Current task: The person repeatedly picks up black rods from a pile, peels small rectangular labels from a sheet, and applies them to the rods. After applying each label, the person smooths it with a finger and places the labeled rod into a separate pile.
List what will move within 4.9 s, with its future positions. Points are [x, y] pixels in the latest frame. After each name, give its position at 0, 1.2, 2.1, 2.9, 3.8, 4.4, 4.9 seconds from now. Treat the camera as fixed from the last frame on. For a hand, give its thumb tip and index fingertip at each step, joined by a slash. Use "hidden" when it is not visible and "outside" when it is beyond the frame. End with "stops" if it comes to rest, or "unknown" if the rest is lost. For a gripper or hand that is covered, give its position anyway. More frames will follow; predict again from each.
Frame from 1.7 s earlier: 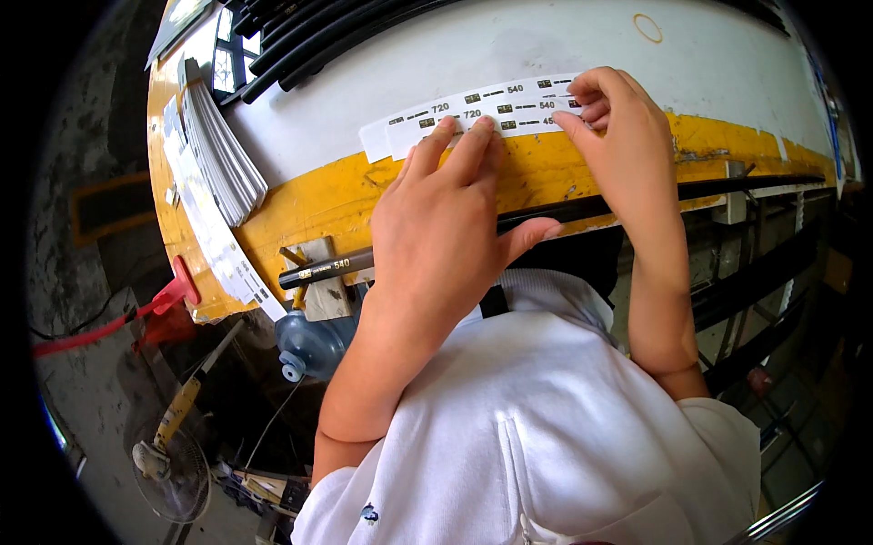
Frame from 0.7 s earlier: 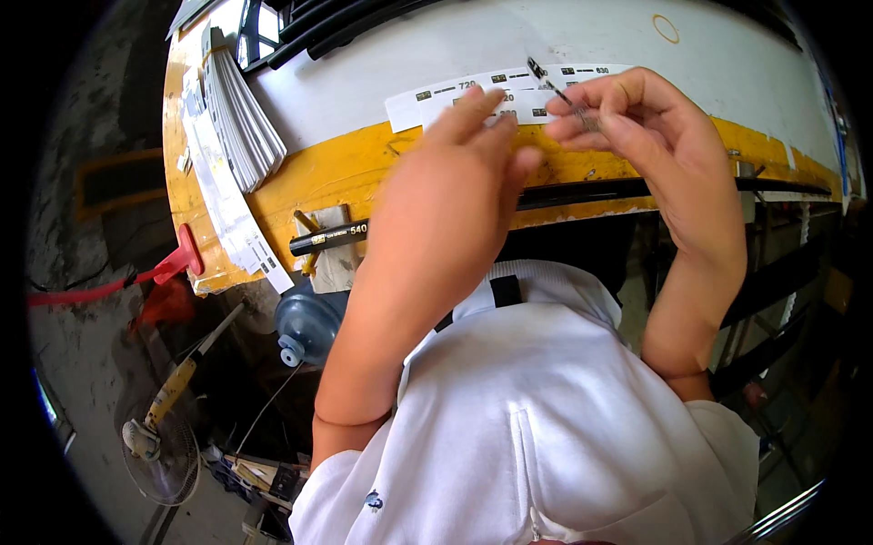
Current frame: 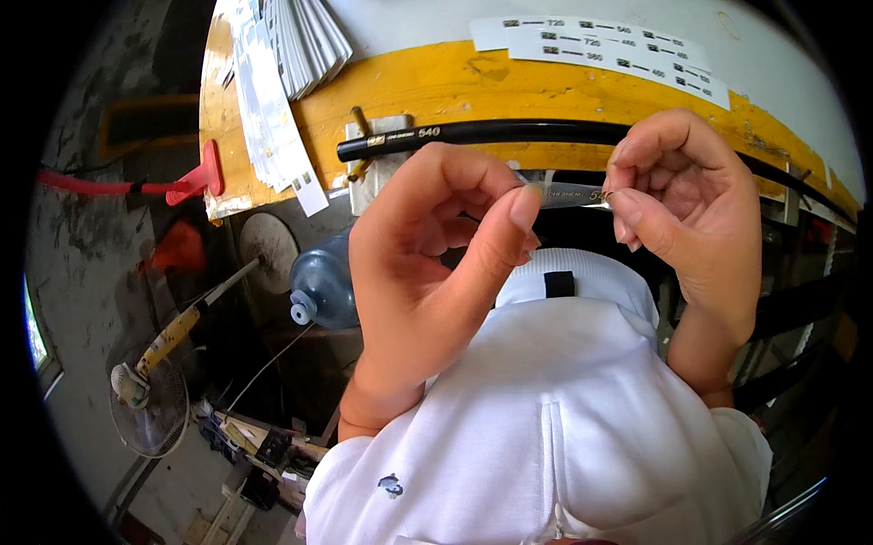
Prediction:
small clear 540 label: [569, 196] [407, 229] [398, 139] [405, 147] [413, 144] stops
left hand: [530, 189]/[510, 198] [358, 229]/[357, 222] [360, 168]/[344, 171] [368, 159]/[351, 165] [385, 154]/[358, 170] [382, 161]/[356, 174] [382, 166]/[357, 175]
right hand: [620, 187]/[635, 166] [470, 258]/[491, 224] [490, 159]/[469, 123] [470, 150]/[463, 124] [465, 150]/[449, 100] [463, 160]/[444, 103] [465, 162]/[446, 105]

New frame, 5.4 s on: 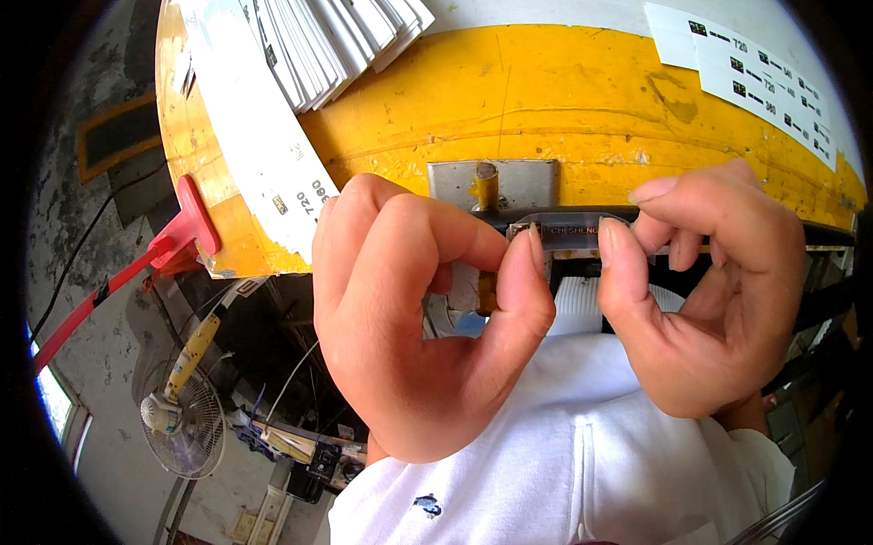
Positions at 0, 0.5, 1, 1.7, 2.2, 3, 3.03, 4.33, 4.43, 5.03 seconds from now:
black rod: [730, 228] [730, 228] [730, 228] [730, 228] [721, 231] [731, 234] [731, 233] [734, 346] [749, 355] [770, 428]
small clear 540 label: [567, 232] [566, 230] [567, 231] [576, 226] [572, 225] [580, 228] [582, 230] [565, 482] [568, 486] [647, 537]
left hand: [503, 241]/[469, 274] [502, 239]/[468, 269] [504, 231]/[468, 266] [478, 220]/[439, 254] [444, 221]/[424, 233] [456, 227]/[430, 247] [457, 229]/[431, 250] [662, 392]/[469, 335] [672, 406]/[517, 355] [547, 518]/[595, 425]
right hand: [614, 237]/[657, 189] [617, 237]/[641, 186] [660, 273]/[646, 200] [661, 292]/[661, 199] [639, 283]/[588, 192] [598, 283]/[521, 204] [607, 281]/[539, 200] [726, 371]/[757, 343] [742, 378]/[770, 356] [772, 418]/[791, 405]

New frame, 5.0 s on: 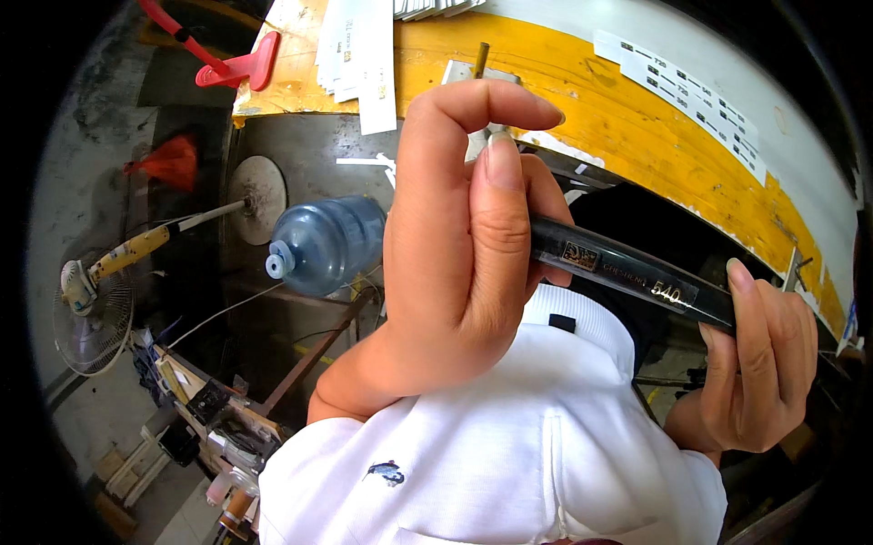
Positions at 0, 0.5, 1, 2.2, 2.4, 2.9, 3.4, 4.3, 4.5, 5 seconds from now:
black rod: [723, 308] [739, 348] [760, 389] [739, 382] [745, 379] hidden hidden hidden hidden hidden
small clear 540 label: [622, 275] [671, 352] [736, 380] hidden hidden hidden hidden hidden hidden hidden
black rod: hidden hidden hidden hidden hidden hidden [766, 66] [733, 165] [724, 188] [697, 189]
left hand: [500, 133]/[531, 100] [579, 208]/[608, 163] [695, 336]/[673, 320] [670, 343]/[682, 334] [670, 345]/[682, 335] [719, 378]/[745, 370] [642, 274]/[664, 260] [753, 186]/[761, 150] [700, 179]/[719, 147] [666, 181]/[683, 158]
right hand: [722, 319]/[735, 268] [735, 362]/[756, 315] [735, 386]/[759, 355] [713, 390]/[717, 385] [718, 390]/[726, 382] [779, 335]/[785, 326] [774, 87]/[771, 57] [809, 226]/[812, 189] [790, 250]/[795, 227] [759, 239]/[767, 219]

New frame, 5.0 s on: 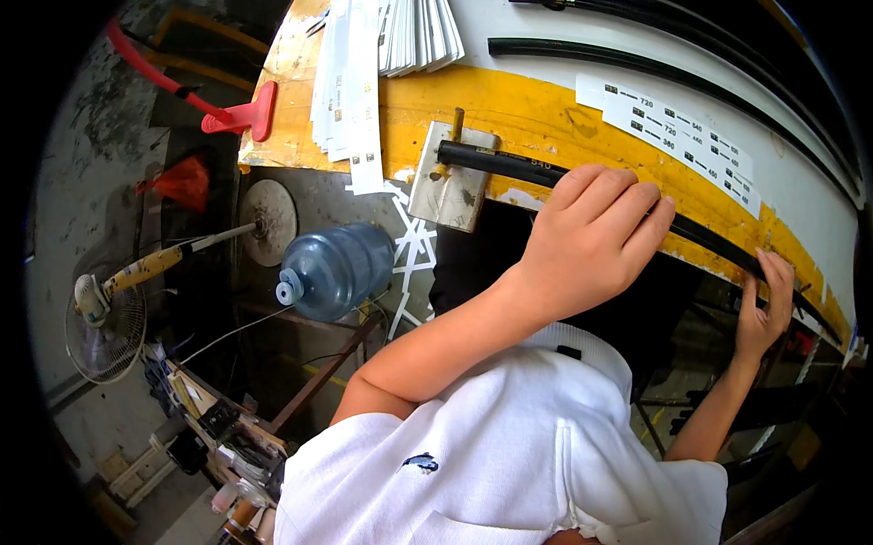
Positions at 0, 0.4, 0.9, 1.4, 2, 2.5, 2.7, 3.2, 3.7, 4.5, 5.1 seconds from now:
small clear 540 label: [683, 119] [683, 119] [683, 119] [683, 119] [683, 119] [683, 119] [683, 119] [683, 119] [683, 119] [684, 122] [730, 204]
white label sheet: [690, 147] [690, 147] [690, 147] [673, 159] [697, 138] [359, 86] stops
left hand: [647, 229]/[664, 206] [636, 225]/[657, 207] [649, 210]/[663, 177] [676, 201]/[692, 168] [639, 118]/[631, 110] [509, 116]/[489, 49] [683, 243]/[673, 151] [675, 235]/[652, 140] [679, 235]/[655, 140] [676, 232]/[656, 140] [693, 193]/[653, 163]
right hand: [753, 270]/[760, 251] [756, 269]/[761, 250] [729, 211]/[741, 188] [723, 200]/[739, 189] [813, 206]/[819, 193] [720, 176]/[723, 160] [707, 165]/[714, 146] [691, 158]/[695, 138] [691, 157]/[696, 140] [701, 135]/[706, 136] [748, 239]/[754, 236]

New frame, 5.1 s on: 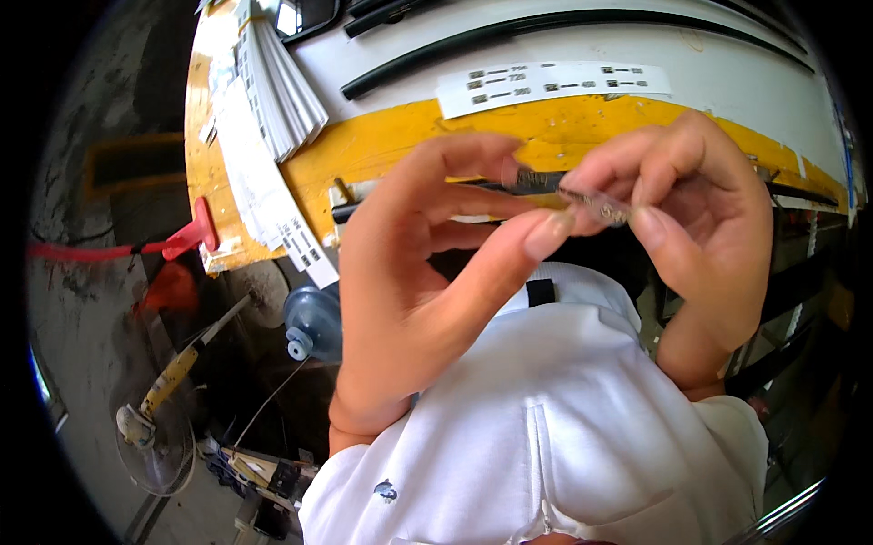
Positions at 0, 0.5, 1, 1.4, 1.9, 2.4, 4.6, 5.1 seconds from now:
small clear 540 label: [576, 199] [459, 266] [404, 222] [392, 212] [389, 247] [400, 207] stops
left hand: [539, 194]/[512, 161] [430, 279]/[411, 285] [366, 231]/[354, 251] [348, 227]/[339, 214] [365, 246]/[356, 246] [370, 215]/[354, 222] [376, 215]/[356, 231] [378, 213]/[357, 232]
right hand: [643, 199]/[651, 193] [519, 254]/[529, 240] [461, 224]/[447, 209] [454, 227]/[439, 210] [432, 258]/[433, 231] [445, 204]/[447, 184] [451, 208]/[428, 190] [451, 209]/[436, 188]

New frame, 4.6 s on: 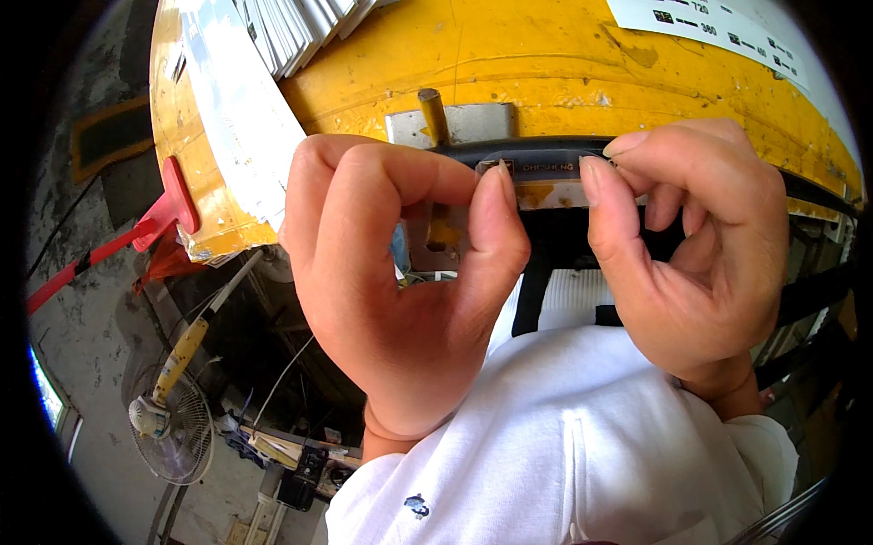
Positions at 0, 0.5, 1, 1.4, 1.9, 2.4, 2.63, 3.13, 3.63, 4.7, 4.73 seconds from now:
black rod: [716, 166] [716, 166] [716, 166] [716, 166] [716, 166] [716, 166] [716, 166] [728, 173] [734, 177] [724, 175] [723, 175]
left hand: [478, 174]/[445, 207] [483, 170]/[449, 208] [484, 173]/[450, 211] [483, 170]/[449, 207] [483, 170]/[450, 206] [480, 165]/[453, 197] [479, 165]/[446, 199] [477, 162]/[449, 196] [473, 157]/[446, 188] [440, 159]/[416, 178] [439, 157]/[415, 174]
right hand: [607, 176]/[615, 148] [608, 178]/[641, 150] [603, 183]/[638, 155] [608, 184]/[637, 161] [603, 180]/[625, 160] [612, 174]/[628, 153] [640, 187]/[658, 154] [620, 251]/[577, 159] [643, 241]/[629, 142] [641, 222]/[663, 142] [640, 223]/[662, 141]

